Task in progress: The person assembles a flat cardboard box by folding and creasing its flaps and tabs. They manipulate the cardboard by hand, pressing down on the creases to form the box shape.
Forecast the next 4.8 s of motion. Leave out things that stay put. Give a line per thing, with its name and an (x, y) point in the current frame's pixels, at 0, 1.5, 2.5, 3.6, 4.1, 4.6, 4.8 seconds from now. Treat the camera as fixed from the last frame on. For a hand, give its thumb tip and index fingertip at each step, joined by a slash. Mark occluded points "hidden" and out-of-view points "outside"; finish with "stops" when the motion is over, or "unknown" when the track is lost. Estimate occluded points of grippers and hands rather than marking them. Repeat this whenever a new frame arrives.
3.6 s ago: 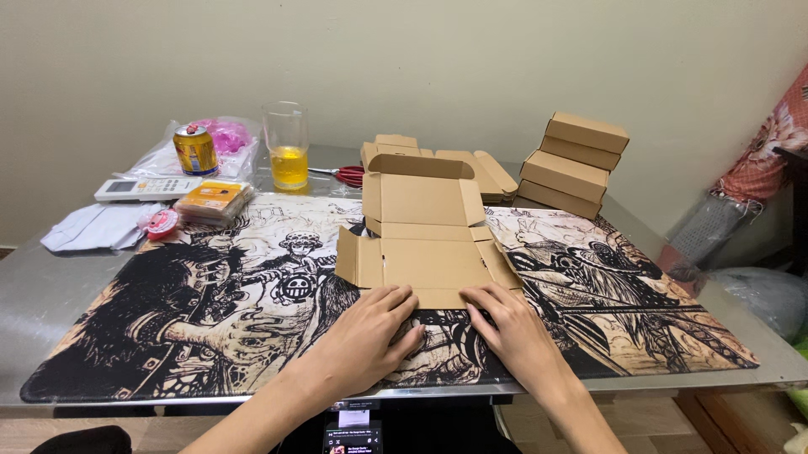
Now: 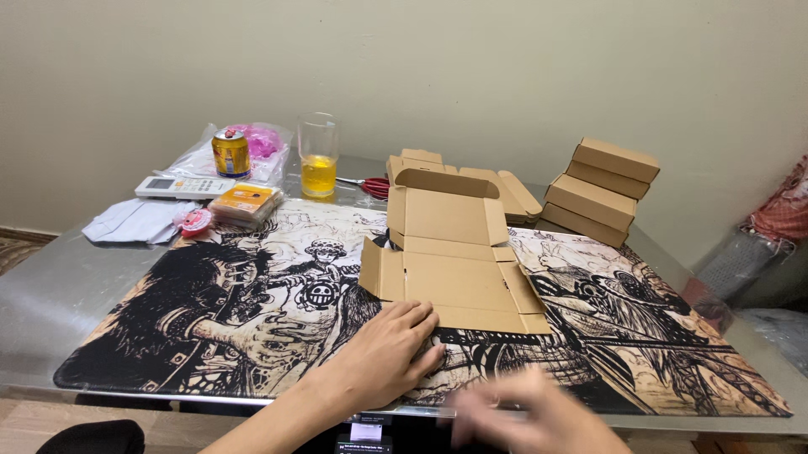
unfolded brown cardboard box blank: (449, 259) (451, 261) (448, 264) (450, 273) (450, 273) (447, 277) (447, 280)
left hand: (446, 348)/(437, 323) (411, 326)/(409, 323) (396, 321)/(389, 313) (393, 312)/(381, 279) stops
right hand: (466, 373)/(459, 398) (424, 333)/(411, 309) (404, 333)/(395, 303) (397, 320)/(392, 288) (399, 307)/(396, 275) (393, 306)/(393, 277) (394, 296)/(395, 269)

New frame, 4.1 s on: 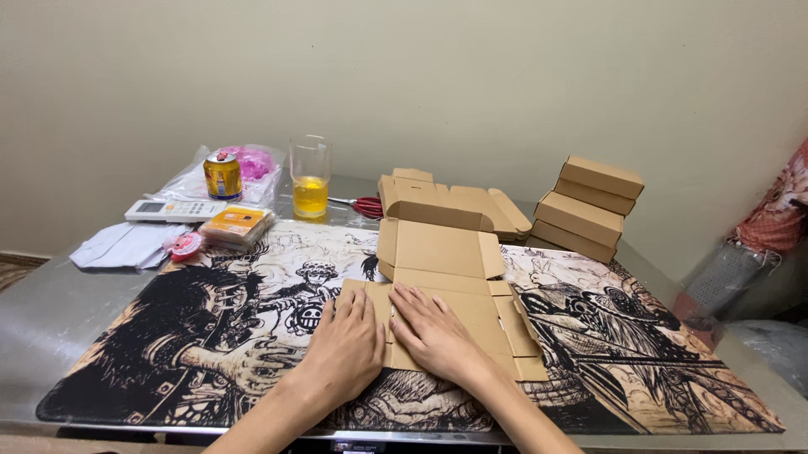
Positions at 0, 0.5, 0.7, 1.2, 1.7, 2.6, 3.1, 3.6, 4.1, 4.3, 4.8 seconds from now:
unfolded brown cardboard box blank: (442, 290) (440, 295) (439, 298) (439, 296) (439, 296) (431, 294) (431, 295) (411, 291) stops
left hand: (386, 330)/(371, 296) (383, 334)/(375, 295) (385, 332)/(374, 296) (395, 321)/(384, 295) (395, 321)/(385, 312) (420, 305)/(410, 301) (421, 303)/(427, 303) (413, 302)/(416, 302) (451, 312)/(444, 315) (456, 314)/(446, 315) (473, 315)/(468, 310)
right hand: (392, 325)/(389, 293) (385, 325)/(385, 295) (386, 315)/(388, 287) (392, 313)/(390, 285) (423, 315)/(417, 288) (433, 304)/(435, 311) (473, 309)/(461, 301) (456, 308)/(450, 306) (470, 304)/(470, 313) (473, 302)/(473, 312) (483, 304)/(481, 312)

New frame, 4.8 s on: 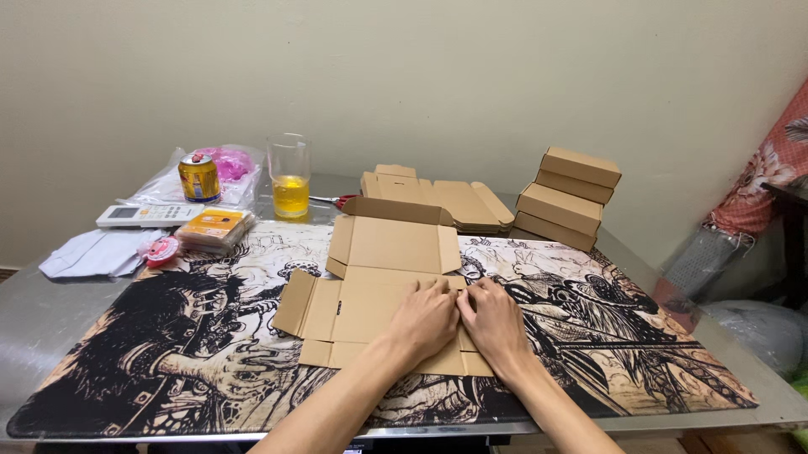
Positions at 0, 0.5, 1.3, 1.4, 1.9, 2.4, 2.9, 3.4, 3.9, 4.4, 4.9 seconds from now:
unfolded brown cardboard box blank: (393, 288) (393, 288) (395, 287) (394, 289) (399, 293) (406, 296) (429, 302) stops
left hand: (455, 308)/(450, 304) (460, 306)/(454, 300) (478, 322)/(461, 284) (481, 327)/(462, 284) (493, 346)/(470, 298) (485, 341)/(481, 324) (393, 301)/(390, 296) (384, 300)/(372, 302) (390, 301)/(373, 314) (407, 307)/(402, 308) (411, 312)/(417, 309)
right hand: (465, 296)/(463, 305) (472, 313)/(466, 294) (480, 328)/(466, 299) (480, 329)/(466, 300) (484, 318)/(470, 288) (470, 291)/(457, 281) (487, 305)/(471, 293) (482, 302)/(468, 291) (480, 306)/(478, 305) (470, 311)/(465, 308) (472, 307)/(464, 290)

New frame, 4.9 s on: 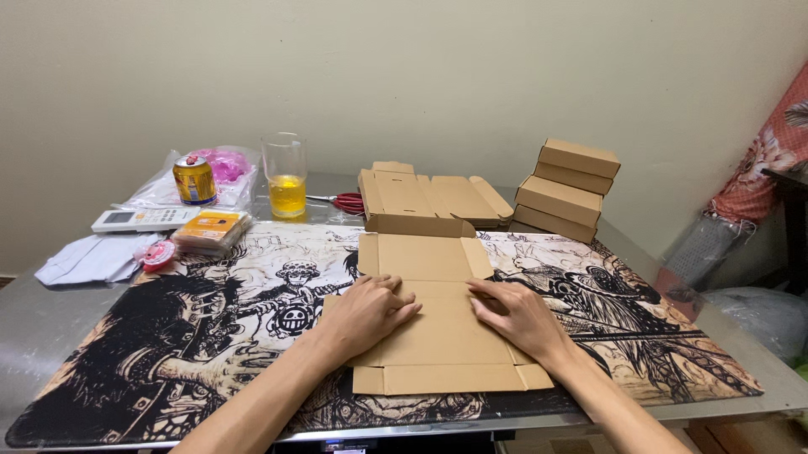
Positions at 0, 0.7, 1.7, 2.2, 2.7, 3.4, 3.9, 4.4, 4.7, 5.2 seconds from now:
unfolded brown cardboard box blank: (428, 299) (431, 299) (429, 300) (437, 312) (437, 313) (437, 313) (436, 314) (440, 320) stops
left hand: (412, 311)/(418, 307) (421, 314)/(425, 307) (422, 316)/(425, 310) (429, 322)/(430, 323) (413, 306)/(402, 307) (409, 297)/(388, 273) (410, 301)/(389, 273) (412, 302)/(390, 289) (398, 291)/(392, 284) (397, 291)/(392, 286)
right hand: (474, 303)/(465, 287) (471, 302)/(463, 280) (425, 296)/(420, 272) (435, 306)/(429, 287) (456, 296)/(453, 281) (459, 295)/(469, 278) (459, 296)/(469, 278) (457, 280)/(468, 270) (455, 278)/(461, 264) (453, 275)/(462, 272)

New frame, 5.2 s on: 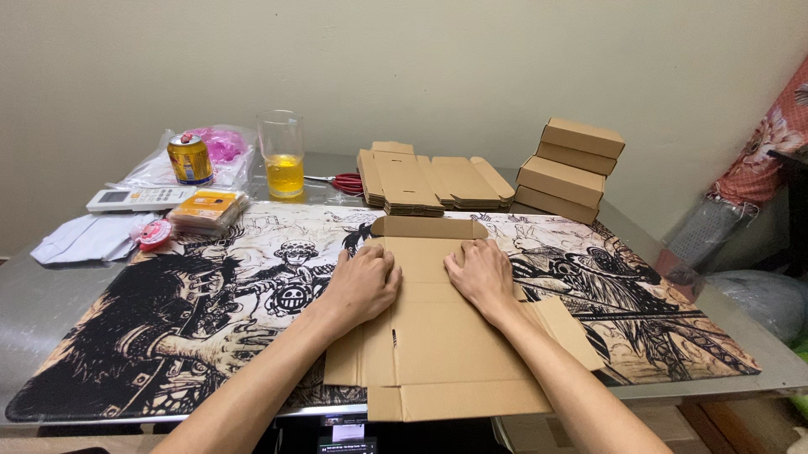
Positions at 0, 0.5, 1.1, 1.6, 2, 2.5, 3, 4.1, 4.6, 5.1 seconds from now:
unfolded brown cardboard box blank: (439, 306) (441, 313) (454, 317) (454, 318) (454, 316) (454, 317) (454, 318) (456, 317) (460, 316) (449, 310)
left hand: (396, 271)/(391, 266) (396, 269)/(390, 259) (402, 277)/(390, 266) (406, 275)/(387, 247) (405, 275)/(388, 248) (401, 274)/(389, 246) (391, 267)/(389, 247) (389, 267)/(386, 247) (392, 266)/(388, 247) (420, 280)/(394, 246)
right hand: (453, 256)/(462, 253) (456, 253)/(458, 242) (454, 253)/(462, 237) (459, 255)/(455, 245) (456, 248)/(455, 249) (435, 251)/(432, 245) (423, 252)/(420, 243) (392, 269)/(383, 245) (437, 278)/(461, 242) (429, 269)/(461, 239)

